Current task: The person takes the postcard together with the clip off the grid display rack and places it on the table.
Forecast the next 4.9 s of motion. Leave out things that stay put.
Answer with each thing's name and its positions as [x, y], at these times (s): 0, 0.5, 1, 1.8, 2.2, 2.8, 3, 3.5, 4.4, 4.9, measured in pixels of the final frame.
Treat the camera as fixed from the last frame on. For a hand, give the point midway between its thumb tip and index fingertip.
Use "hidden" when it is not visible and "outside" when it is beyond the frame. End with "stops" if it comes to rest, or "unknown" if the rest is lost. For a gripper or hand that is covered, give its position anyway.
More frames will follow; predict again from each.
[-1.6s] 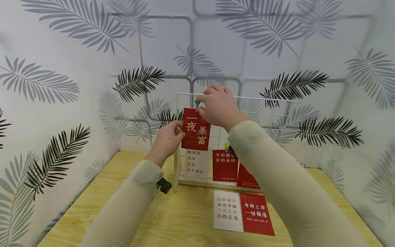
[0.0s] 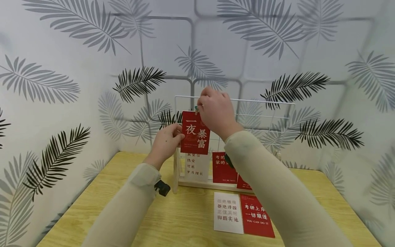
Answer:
red postcard with large characters 一夜暴富: [195, 132] [194, 135] [195, 139] [196, 149] [197, 159] [199, 171] [199, 173] [199, 180] [198, 195] [197, 199]
teal heart clip: [197, 109] [197, 109] [207, 115] [222, 125] [233, 136] [248, 150] [251, 152] [257, 161] [280, 180] [285, 185]
left hand: [187, 133] [185, 135] [186, 139] [186, 149] [188, 158] [190, 168] [190, 169] [189, 176] [190, 188] [190, 191]
right hand: [200, 106] [201, 107] [207, 110] [225, 123] [236, 132] [249, 146] [252, 150] [258, 157] [277, 175] [280, 179]

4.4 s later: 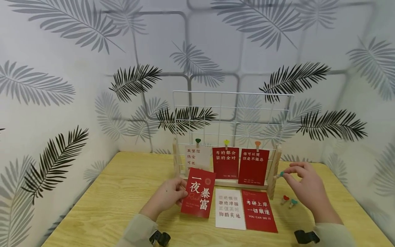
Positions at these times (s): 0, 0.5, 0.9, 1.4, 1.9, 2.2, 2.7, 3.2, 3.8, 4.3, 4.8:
red postcard with large characters 一夜暴富: [198, 193] [199, 195] [197, 195] [197, 198] [199, 202] [199, 202] [197, 203] [194, 201] [195, 202] [196, 207] [196, 207]
teal heart clip: [280, 175] [286, 180] [286, 184] [293, 190] [298, 198] [299, 202] [299, 205] stops
left hand: [190, 186] [190, 188] [189, 190] [189, 195] [189, 194] [189, 193] [188, 192] [188, 192] [187, 190] [188, 187] [189, 183]
right hand: [277, 170] [281, 174] [281, 178] [288, 185] [291, 190] [293, 194] [294, 198] [292, 197] [290, 191] [282, 184] [277, 177]

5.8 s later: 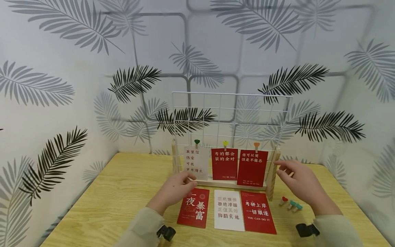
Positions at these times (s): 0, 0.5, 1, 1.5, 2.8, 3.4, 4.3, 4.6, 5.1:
left hand: [198, 177] [204, 177] [214, 177] [223, 176] [238, 170] stops
right hand: [269, 163] [267, 157] [263, 152] [258, 148] [254, 145] stops

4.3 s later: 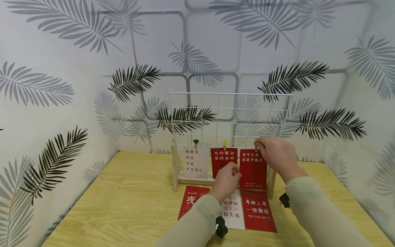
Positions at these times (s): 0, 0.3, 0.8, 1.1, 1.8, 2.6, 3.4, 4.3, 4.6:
red postcard reading 你可以哭 但是不能怂: [253, 169] [253, 169] [252, 170] [252, 172] [243, 173] [223, 176] [198, 178] [168, 189] [167, 193]
orange heart clip: [256, 148] [256, 147] [256, 147] [257, 146] [263, 147] [272, 155] [283, 163] [299, 181] [299, 184]
left hand: [238, 168] [238, 169] [237, 170] [236, 171] [228, 173] [210, 174] [187, 178] [161, 187] [160, 189]
right hand: [252, 142] [252, 143] [253, 143] [255, 142] [261, 145] [268, 151] [279, 159] [294, 173] [294, 176]

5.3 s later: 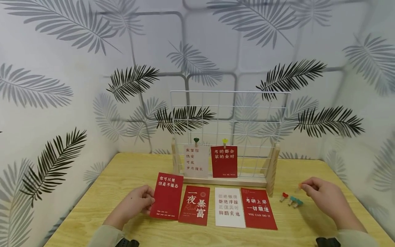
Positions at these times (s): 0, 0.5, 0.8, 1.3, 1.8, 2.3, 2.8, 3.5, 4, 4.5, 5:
red postcard reading 你可以哭 但是不能怂: [167, 196] [166, 201] [165, 202] [165, 203] [163, 206] [162, 208] [162, 210] [166, 211] [158, 209] stops
orange heart clip: [299, 187] [302, 191] [303, 196] [304, 207] [306, 209] stops
left hand: [159, 192] [158, 195] [157, 196] [156, 199] [156, 201] [156, 203] [156, 204] [157, 201] [159, 195] [159, 187] [163, 182]
right hand: [292, 180] [294, 184] [295, 187] [299, 197] [298, 199] [297, 199] [298, 200] [297, 196] [296, 192] [293, 187] [285, 184]

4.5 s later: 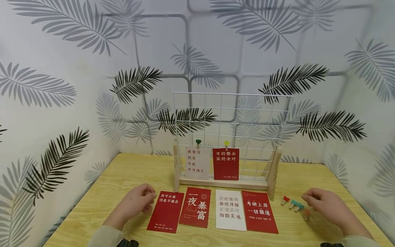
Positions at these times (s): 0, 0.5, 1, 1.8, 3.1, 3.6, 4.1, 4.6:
left hand: [160, 188] [164, 183] [176, 180] [191, 174] [210, 164] [214, 163] stops
right hand: [294, 191] [286, 188] [274, 182] [256, 174] [235, 154] [230, 147] [226, 143] [225, 141]

